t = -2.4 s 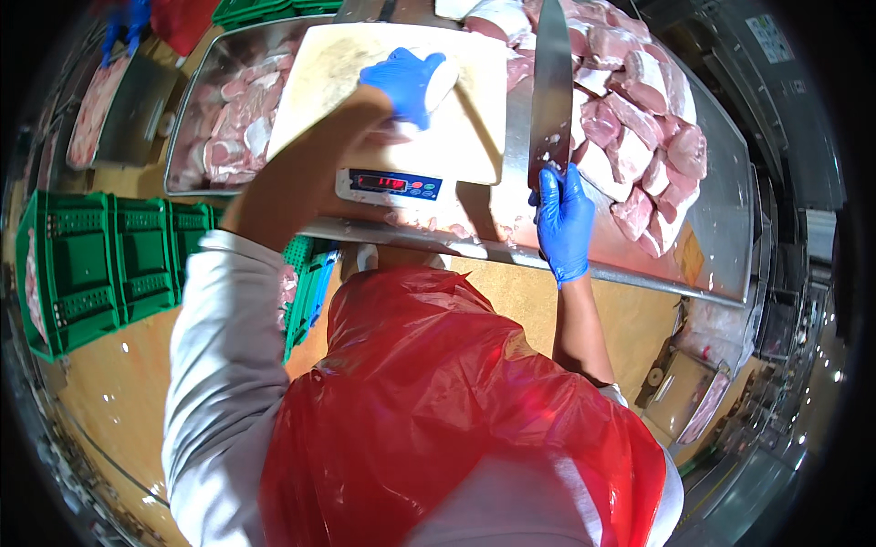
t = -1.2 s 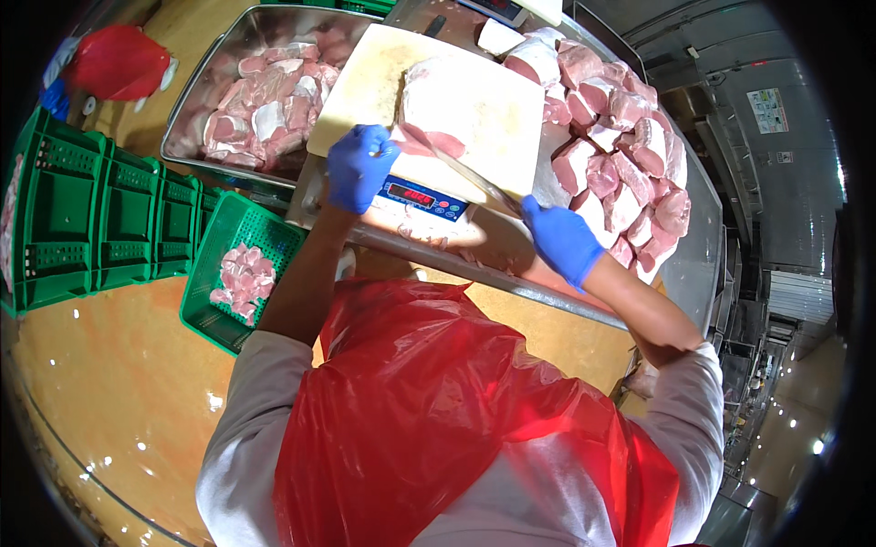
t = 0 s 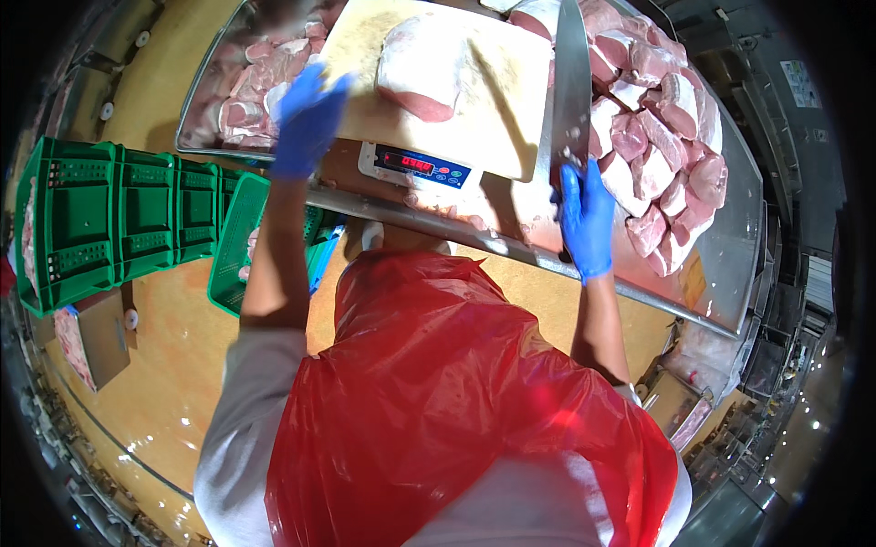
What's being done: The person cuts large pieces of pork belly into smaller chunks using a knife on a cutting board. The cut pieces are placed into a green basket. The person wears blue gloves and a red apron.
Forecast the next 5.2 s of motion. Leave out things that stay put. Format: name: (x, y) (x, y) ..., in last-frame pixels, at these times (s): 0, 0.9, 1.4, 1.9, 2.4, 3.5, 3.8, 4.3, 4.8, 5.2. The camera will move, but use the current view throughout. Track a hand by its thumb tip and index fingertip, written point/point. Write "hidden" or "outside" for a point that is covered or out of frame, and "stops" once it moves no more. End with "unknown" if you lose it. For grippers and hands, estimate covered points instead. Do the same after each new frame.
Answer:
large butcher knife: (571, 96) (375, 40) (516, 151) (353, 66) (561, 144) (431, 69) (388, 62) (506, 114) (410, 97) (594, 136)
thin pork trimming: hidden hidden (413, 116) (395, 125) (284, 210) hidden hidden hidden hidden hidden
left hand: (338, 100)/(336, 72) (366, 173)/(365, 150) (385, 129)/(370, 109) (401, 125)/(393, 121) (272, 210)/(263, 207) (357, 156)/(363, 137) (308, 159)/(311, 145) (395, 109)/(389, 94) (380, 105)/(370, 109) (243, 221)/(232, 205)
right hand: (565, 174)/(567, 170) (419, 98)/(432, 91) (566, 220)/(573, 211) (430, 116)/(431, 101) (589, 206)/(592, 190) (468, 133)/(480, 128) (443, 114)/(451, 104) (551, 184)/(560, 175) (472, 134)/(472, 121) (591, 188)/(594, 185)

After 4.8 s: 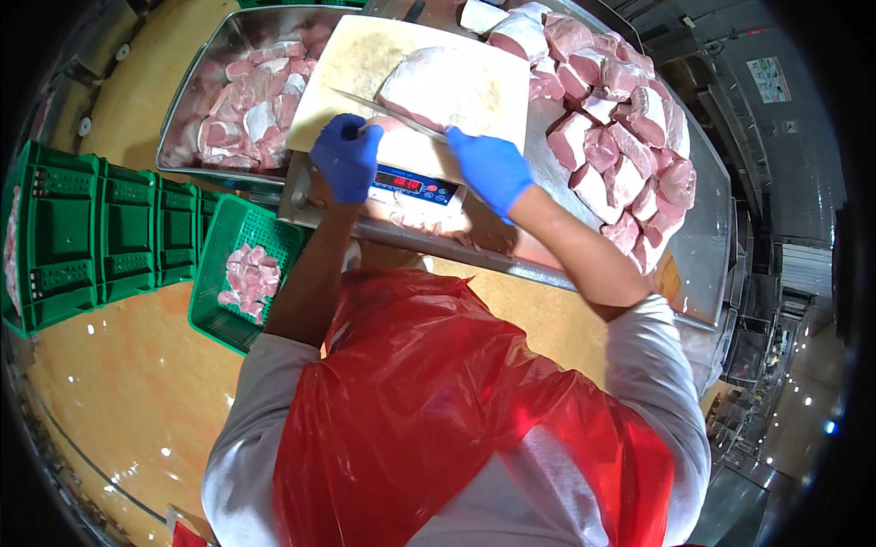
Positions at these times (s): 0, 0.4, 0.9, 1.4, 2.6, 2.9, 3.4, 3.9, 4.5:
large butcher knife: (400, 118) (573, 151) (617, 140) (614, 300) (616, 314) (592, 204) (372, 93) (477, 195) (424, 163)
large fat-capped pork piece: hidden hidden hidden hidden (558, 126) (417, 101) (431, 103) stops
left hand: (370, 125)/(360, 130) (228, 244)/(216, 227) (456, 70)/(435, 19) (342, 13)/outside (561, 105)/(565, 95) (399, 103)/(388, 105) (380, 151)/(371, 131) (353, 154)/(350, 147) (358, 166)/(351, 170)
right hand: (459, 153)/(458, 140) (571, 198)/(573, 196) (591, 183)/(585, 180) (588, 324)/(585, 326) (588, 336)/(581, 339) (578, 251)/(576, 251) (415, 165)/(426, 157) (528, 243)/(532, 228) (487, 219)/(488, 198)

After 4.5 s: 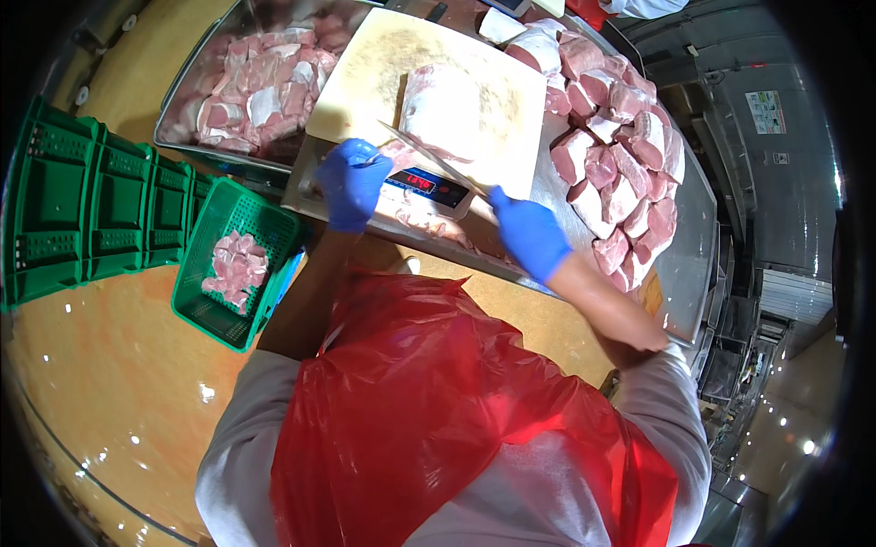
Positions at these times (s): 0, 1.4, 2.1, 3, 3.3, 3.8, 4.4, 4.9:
large butcher knife: (442, 164) (457, 85) (520, 141) (591, 140) (577, 127) (456, 64) (531, 182) (434, 74)
large fat-capped pork piece: (441, 109) (441, 109) (441, 109) (441, 109) (473, 100) stops
thin pork trimming: hidden (449, 134) (425, 132) hidden hidden hidden hidden hidden
left hand: (376, 159)/(369, 162) (433, 130)/(430, 118) (416, 128)/(409, 128) (380, 118)/(382, 91) (461, 124)/(483, 75) (416, 173)/(423, 153) (439, 124)/(423, 109) (430, 114)/(422, 119)
right hand: (498, 224)/(501, 204) (485, 153)/(495, 147) (574, 207)/(574, 197) (571, 201)/(568, 196) (559, 190)/(559, 190) (466, 131)/(477, 131) (545, 261)/(552, 249) (458, 143)/(467, 130)

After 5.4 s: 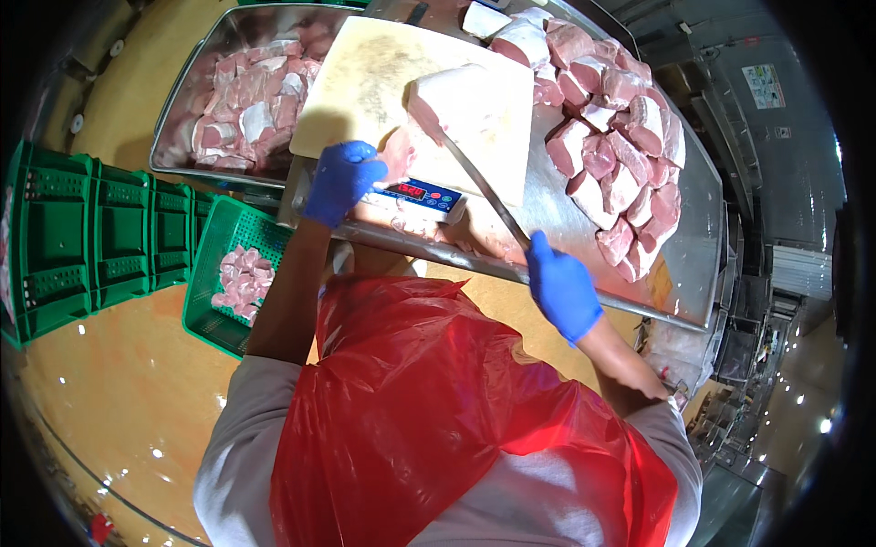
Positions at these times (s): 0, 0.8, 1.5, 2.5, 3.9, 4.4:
large butcher knife: (486, 189) (594, 132) (598, 168) (401, 84) (510, 160) (563, 95)
large fat-capped pork piece: (454, 103) (454, 103) (447, 113) (427, 94) stops
left hand: (376, 171)/(369, 176) (269, 149)/(260, 131) (419, 116)/(454, 106) (313, 188)/(318, 175) (321, 182)/(320, 198) (346, 117)/(352, 95)
right hand: (532, 262)/(533, 237) (580, 189)/(582, 185) (577, 231)/(579, 230) (448, 135)/(459, 130) (569, 193)/(572, 186) (555, 167)/(554, 168)

